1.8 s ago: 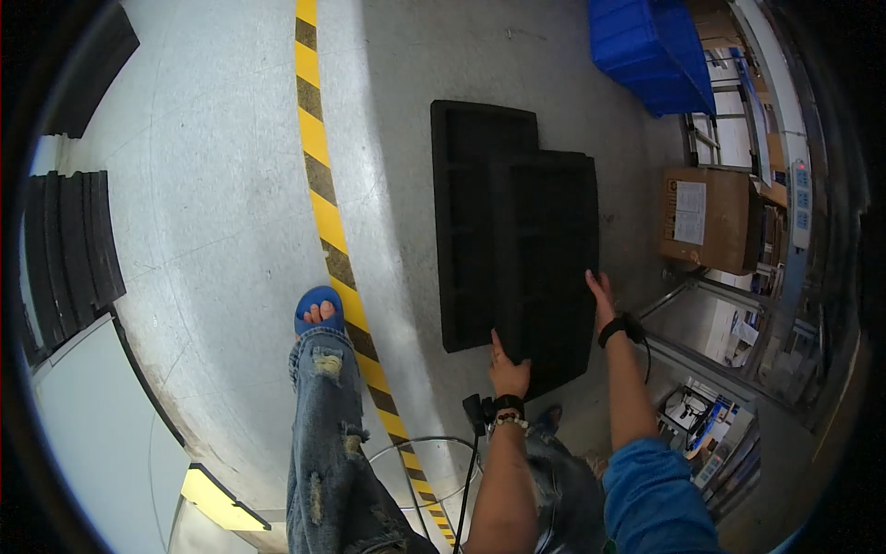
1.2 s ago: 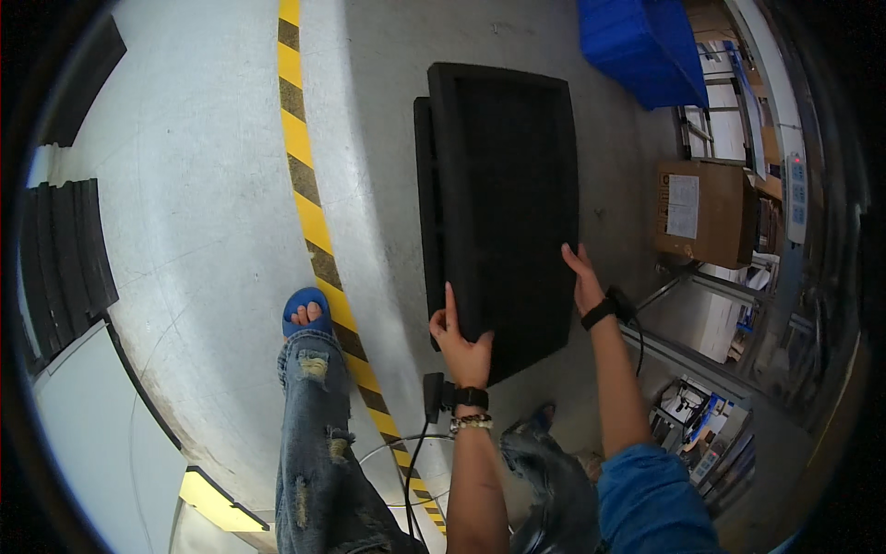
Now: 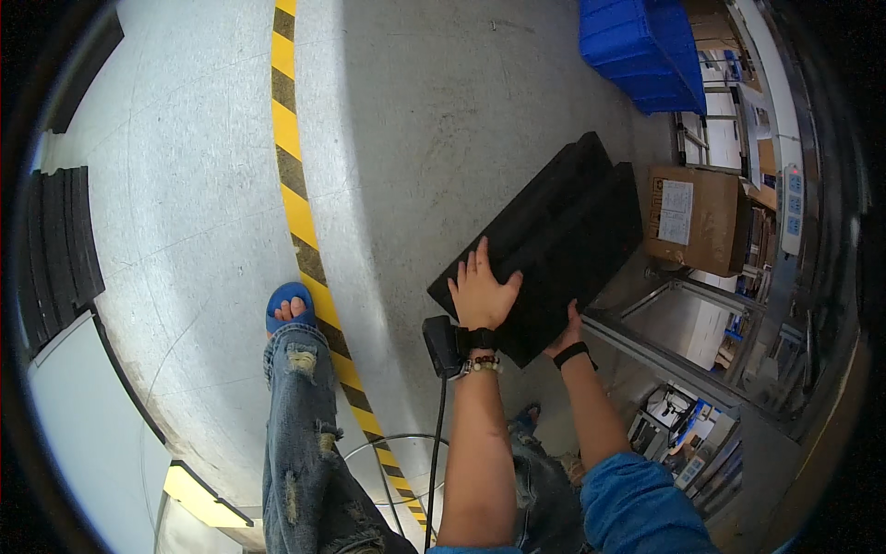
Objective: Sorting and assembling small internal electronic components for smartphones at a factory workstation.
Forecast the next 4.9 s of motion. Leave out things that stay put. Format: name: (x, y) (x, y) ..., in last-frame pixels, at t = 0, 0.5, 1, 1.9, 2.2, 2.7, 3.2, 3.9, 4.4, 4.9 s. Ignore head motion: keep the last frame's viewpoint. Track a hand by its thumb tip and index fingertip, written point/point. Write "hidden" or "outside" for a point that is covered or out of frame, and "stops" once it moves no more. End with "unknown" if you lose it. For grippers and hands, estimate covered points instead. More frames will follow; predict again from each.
stack of black foam trays: (570, 256) (552, 248) (568, 269) (602, 298) (602, 298) hidden hidden hidden hidden hidden
black foam tray: (523, 216) (508, 223) (547, 226) (593, 251) (593, 251) hidden hidden hidden hidden hidden
left hand: (518, 276)/(480, 240) (452, 296)/(439, 298) (478, 266)/(467, 263) (588, 318)/(576, 305) (641, 470)/(640, 442) unknown
right hand: (574, 296)/(543, 299) (570, 285)/(559, 293) (572, 296)/(557, 292) (540, 305)/(551, 295) (532, 375)/(544, 352) unknown

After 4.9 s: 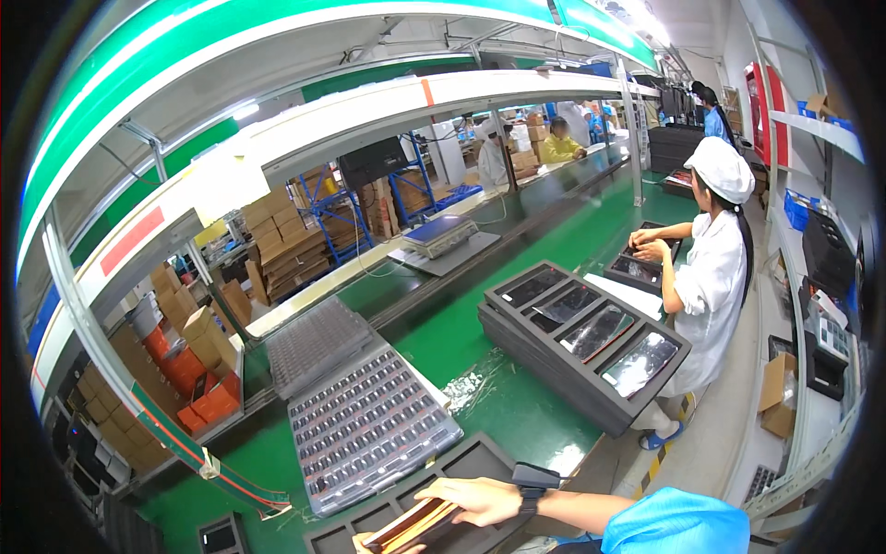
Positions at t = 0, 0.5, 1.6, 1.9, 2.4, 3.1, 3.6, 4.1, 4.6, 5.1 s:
four-slot black foam tray: (422, 507) (422, 507) (442, 523) (433, 522) stops
orange-edged smartphone: (418, 530) (438, 521) (456, 508) (458, 508) (460, 515) (479, 482) (456, 513) (451, 505) (451, 516) (451, 516)
orange-edged smartphone: (413, 525) (434, 519) (459, 506) (460, 503) (462, 510) (459, 509) (457, 508) (454, 502) (456, 515) (460, 515)
orange-edged smartphone: (407, 519) (428, 511) (447, 497) (448, 498) (450, 506) (449, 504) (448, 502) (443, 494) (447, 504) (447, 503)
orange-edged smartphone: (401, 515) (425, 507) (443, 492) (443, 494) (445, 502) (444, 499) (443, 497) (440, 489) (444, 497) (444, 497)
left hand: (422, 544)/(381, 535) (432, 546)/(394, 526) (450, 534)/(433, 507) (455, 526)/(444, 494) (461, 524)/(443, 494) (461, 526)/(453, 516) (450, 530)/(438, 499) (450, 527)/(438, 493) (447, 537)/(439, 504) (448, 534)/(441, 504)
right hand: (456, 521)/(418, 495) (458, 526)/(442, 480) (514, 459)/(504, 431) (476, 442)/(469, 431) (326, 479)/(343, 469) (332, 478)/(342, 479) (433, 455)/(443, 446) (501, 471)/(490, 446) (505, 486)/(498, 471) (758, 472)/(744, 445)

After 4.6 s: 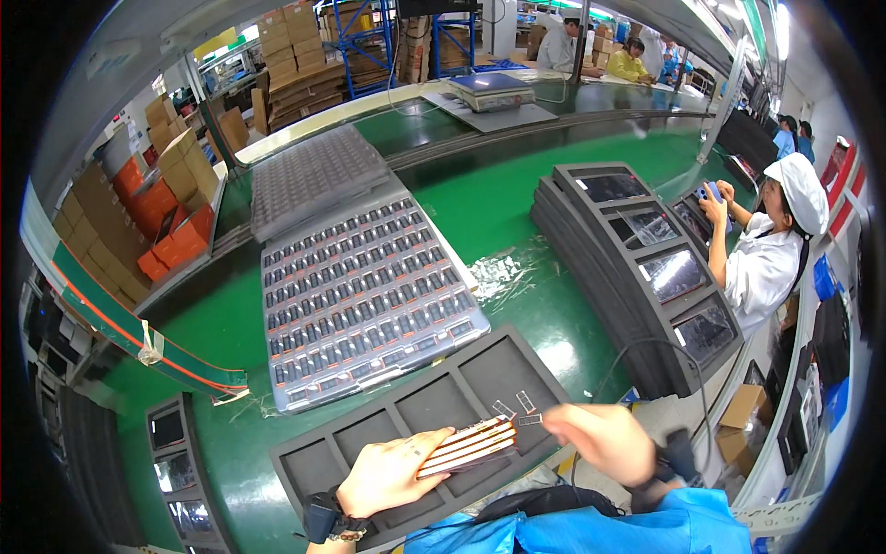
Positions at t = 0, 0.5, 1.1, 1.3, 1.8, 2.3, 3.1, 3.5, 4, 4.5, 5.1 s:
small SIM card tray: (529, 418) (529, 418) hidden hidden hidden hidden (528, 401) (511, 403) (501, 430) hidden hidden
right hand: (551, 436)/(548, 415) (784, 516)/(783, 483) (507, 434)/(507, 425) (510, 426)/(519, 426) (491, 426)/(487, 420) (497, 442)/(491, 433) (540, 404)/(531, 398) (510, 411)/(507, 395) (507, 440)/(504, 435) (504, 455)/(501, 440) (526, 407)/(505, 411)

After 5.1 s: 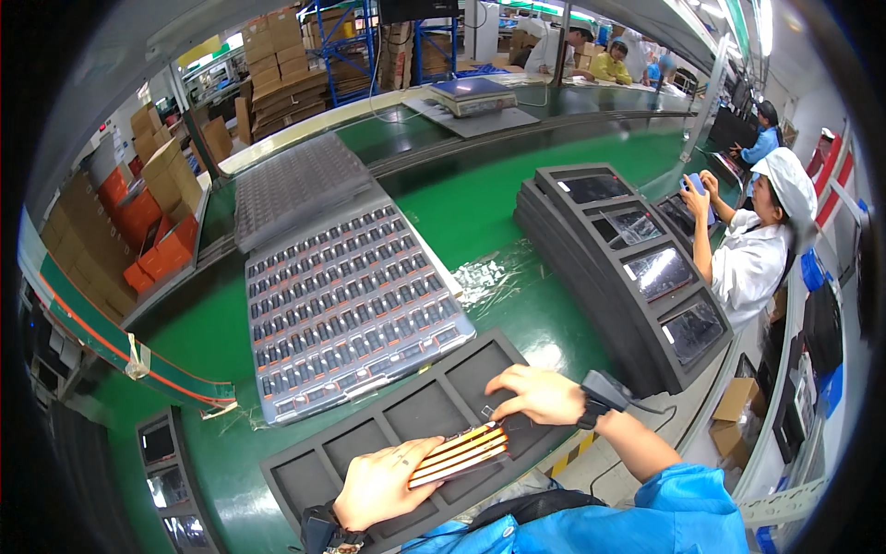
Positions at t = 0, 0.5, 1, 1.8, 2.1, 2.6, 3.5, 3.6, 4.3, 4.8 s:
small SIM card tray: (490, 413) (493, 425) (496, 440) hidden hidden hidden hidden hidden hidden hidden
right hand: (518, 412)/(497, 417) (520, 417)/(518, 406) (503, 444)/(501, 436) (501, 461)/(499, 447) (509, 464)/(499, 442) (525, 434)/(528, 422) (494, 443)/(489, 439) (503, 430)/(498, 427) (440, 417)/(439, 396) (445, 420)/(435, 389)

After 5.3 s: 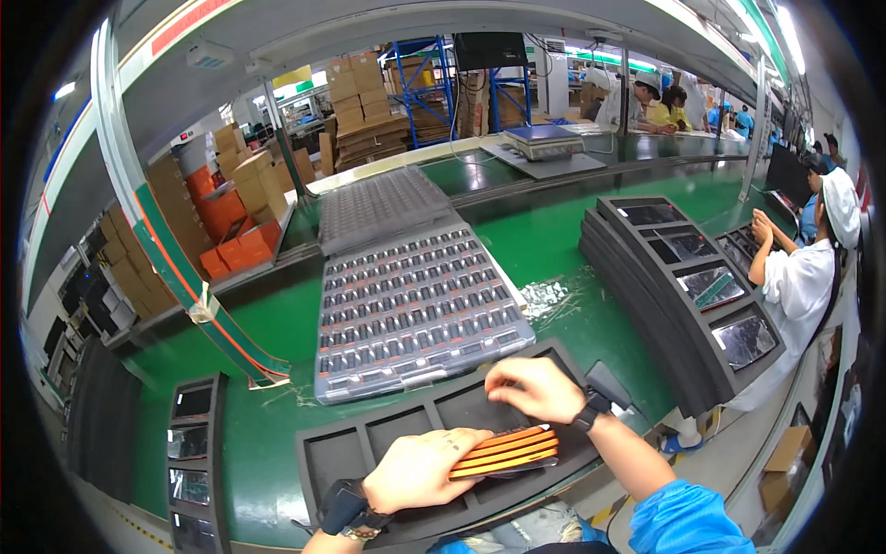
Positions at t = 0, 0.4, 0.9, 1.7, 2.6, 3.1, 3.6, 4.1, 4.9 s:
orange-edged smartphone: (504, 464) (492, 466) (489, 464) (469, 429) (436, 480) (426, 466) (421, 469) (421, 469) (406, 455)
orange-edged smartphone: (505, 454) (497, 458) (494, 456) (471, 396) (382, 459) (378, 457) (324, 490) (337, 470) (287, 436)
orange-edged smartphone: (507, 445) (501, 448) (495, 447) (465, 393) (480, 436) (460, 439) (487, 442) (487, 442) (505, 452)
orange-edged smartphone: (508, 436) (506, 438) (500, 438) (463, 376) (509, 415) (484, 423) (577, 388) (546, 409) (595, 450)
left hand: (478, 477)/(489, 435) (481, 477)/(488, 435) (482, 475)/(488, 434) (479, 432)/(451, 382) (414, 476)/(405, 457) (408, 470)/(392, 453) (317, 484)/(312, 467) (310, 493)/(284, 469) (280, 492)/(311, 479)
right hand: (495, 398)/(491, 383) (545, 453)/(545, 444) (539, 470)/(539, 457) (564, 404)/(554, 379) (514, 431)/(509, 408) (486, 446)/(491, 415) (579, 408)/(583, 370) (584, 409)/(595, 372) (642, 472)/(608, 480)

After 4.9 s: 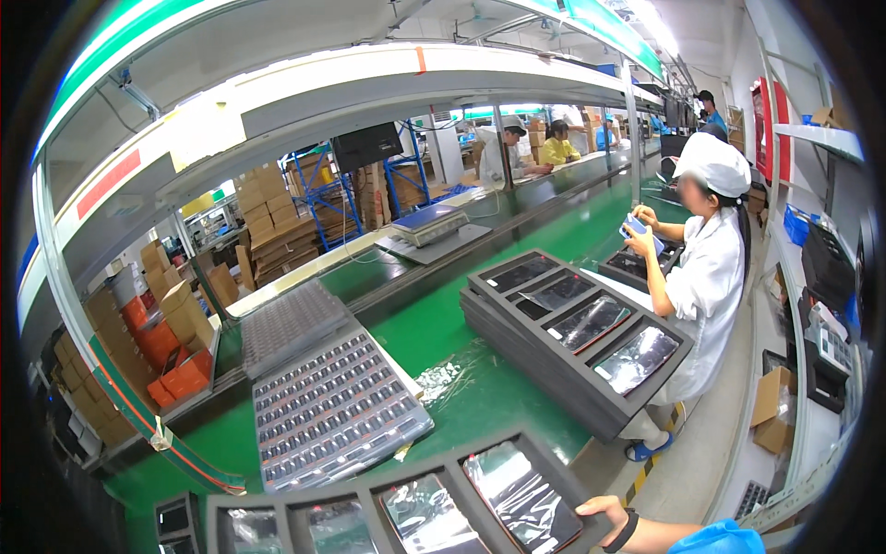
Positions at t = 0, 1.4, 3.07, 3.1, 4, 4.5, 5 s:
four-slot black foam tray: (388, 518) (570, 300) (567, 304) (568, 304) (571, 303) (571, 301) (577, 297)
orange-edged smartphone: (339, 533) (519, 290) (526, 296) (528, 297) (535, 292) (534, 293) (547, 286)
orange-edged smartphone: (252, 535) (493, 271) (498, 274) (499, 274) (500, 273) (497, 275) (508, 269)
orange-edged smartphone: (429, 518) (584, 305) (581, 316) (583, 316) (586, 314) (586, 311) (595, 306)
orange-edged smartphone: (522, 496) (655, 329) (643, 346) (643, 345) (643, 346) (644, 340) (648, 334)
right hand: (575, 502)/(547, 517) (665, 362)/(652, 356) (666, 363)/(659, 404) (666, 363)/(659, 404) (690, 342)/(693, 339) (682, 339)/(683, 321) (688, 325)/(684, 319)

